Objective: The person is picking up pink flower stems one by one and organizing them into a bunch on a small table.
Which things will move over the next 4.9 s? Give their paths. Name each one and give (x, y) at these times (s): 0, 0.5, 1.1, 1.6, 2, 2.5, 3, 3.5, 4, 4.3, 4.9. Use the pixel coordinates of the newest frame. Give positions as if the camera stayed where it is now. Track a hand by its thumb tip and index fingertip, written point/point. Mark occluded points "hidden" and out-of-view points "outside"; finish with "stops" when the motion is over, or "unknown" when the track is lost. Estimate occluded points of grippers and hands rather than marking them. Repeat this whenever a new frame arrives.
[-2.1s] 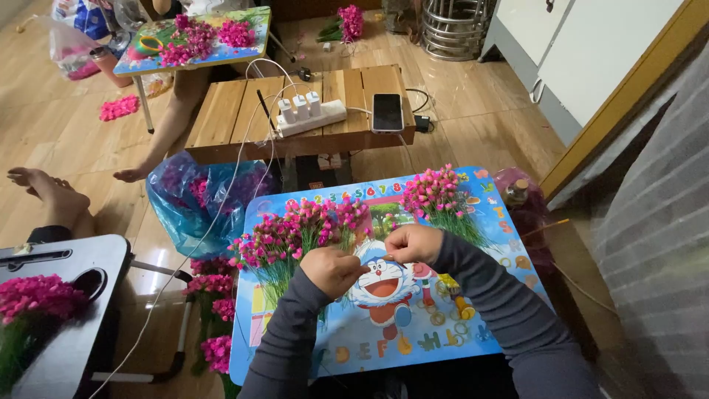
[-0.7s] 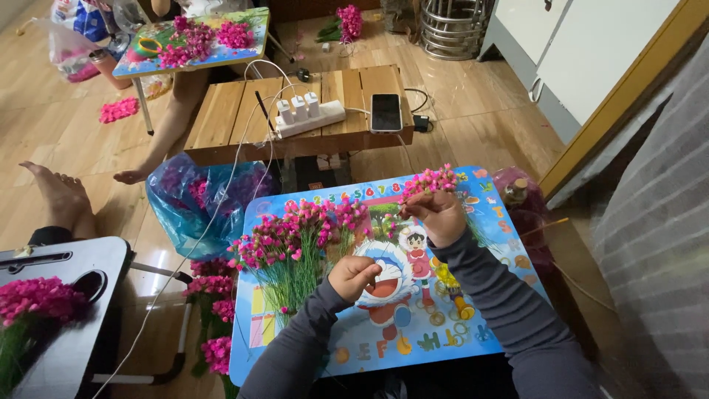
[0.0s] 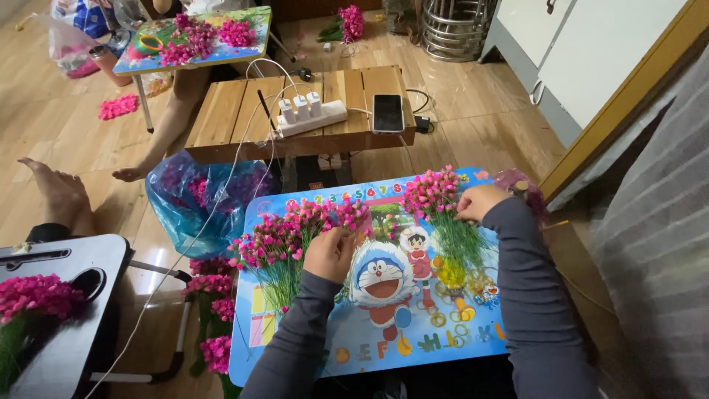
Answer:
pink flower stem: hidden hidden hidden (397, 216) (407, 202) (384, 231) (371, 250) (369, 253) (376, 252) (374, 248) (374, 244)
left hand: (352, 238)/(349, 238) (365, 256)/(359, 246) (362, 253)/(355, 243) (361, 251)/(350, 244) (382, 246)/(364, 221) (377, 253)/(374, 237) (358, 243)/(369, 253) (359, 255)/(364, 255) (369, 254)/(373, 262) (370, 253)/(373, 255) (369, 256)/(375, 251)
right hand: (459, 219)/(461, 217) (449, 208)/(464, 196) (409, 218)/(402, 202) (395, 220)/(394, 214) (411, 201)/(409, 195) (387, 230)/(387, 217) (376, 253)/(370, 240) (374, 256)/(371, 249) (379, 255)/(367, 231) (380, 251)/(381, 249) (383, 246)/(383, 248)

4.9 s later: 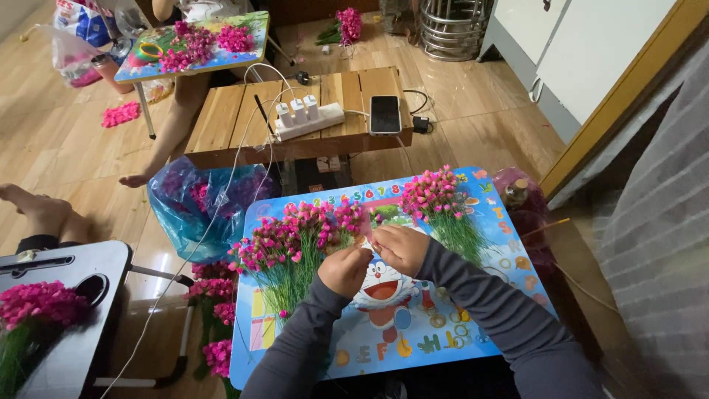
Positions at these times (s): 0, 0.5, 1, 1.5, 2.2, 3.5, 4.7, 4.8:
pink flower stem: (370, 246) (373, 243) (372, 239) (375, 243) (371, 255) (373, 266) (376, 258) (376, 257)
left hand: (366, 258)/(372, 252) (364, 259)/(375, 251) (360, 249)/(361, 245) (363, 250)/(364, 240) (356, 243)/(362, 258) (368, 256)/(373, 268) (369, 252)/(368, 252) (371, 253)/(365, 254)
right hand: (379, 248)/(380, 249) (381, 242)/(372, 242) (363, 248)/(364, 242) (377, 254)/(382, 249) (379, 266)/(383, 263) (378, 270)/(382, 270) (382, 262)/(388, 263) (380, 259)/(388, 261)

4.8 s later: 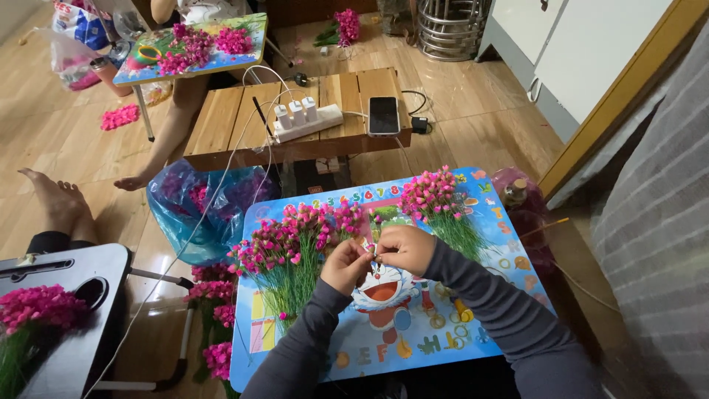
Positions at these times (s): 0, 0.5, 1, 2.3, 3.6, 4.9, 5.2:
pink flower stem: (374, 257) (371, 248) (371, 246) (365, 246) stops
right hand: (379, 259)/(387, 261) (380, 258)/(386, 259) (375, 248)/(376, 257) (358, 251)/(360, 259) (366, 240)/(372, 247) stops

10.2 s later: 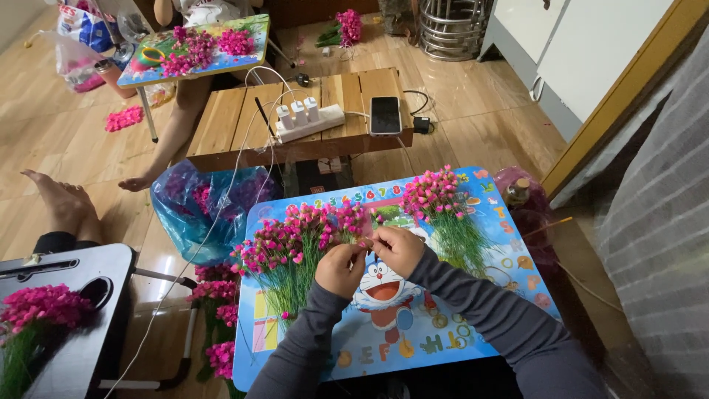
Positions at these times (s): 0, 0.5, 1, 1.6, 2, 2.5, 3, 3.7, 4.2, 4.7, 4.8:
right hand: (373, 244)/(377, 249) (371, 250)/(376, 259) (379, 237)/(377, 247) (373, 243)/(378, 251) (374, 243)/(378, 252) (370, 244)/(370, 254) (374, 245)/(374, 257) (371, 253)/(377, 263) (377, 246)/(368, 240) (371, 250)/(374, 250) (373, 250)/(376, 251)

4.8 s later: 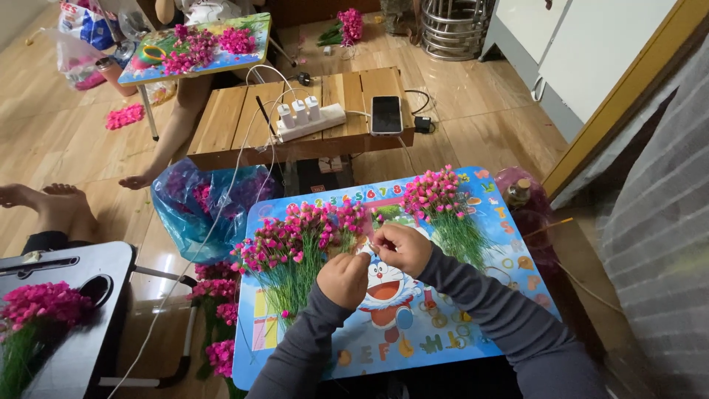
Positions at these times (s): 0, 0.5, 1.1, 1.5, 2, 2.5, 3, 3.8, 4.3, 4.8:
pink flower stem: (372, 247) (373, 246) (376, 245) (376, 245) (378, 246) (381, 249) (409, 230) (408, 208) (422, 204) (440, 200)
left hand: (368, 261)/(371, 258) (368, 261)/(373, 251) (366, 262)/(374, 253) (360, 261)/(369, 252) (364, 259)/(369, 254) (368, 262)/(362, 268) (377, 264)/(355, 274) (375, 260)/(355, 272) (353, 240)/(342, 254) (365, 253)/(349, 249)
right hand: (374, 250)/(377, 250) (381, 243)/(386, 257) (383, 243)/(390, 254) (383, 238)/(385, 257) (385, 247)/(391, 257) (386, 252)/(393, 260) (415, 230)/(421, 242) (419, 228)/(411, 196) (421, 209)/(422, 203) (440, 199)/(447, 195)

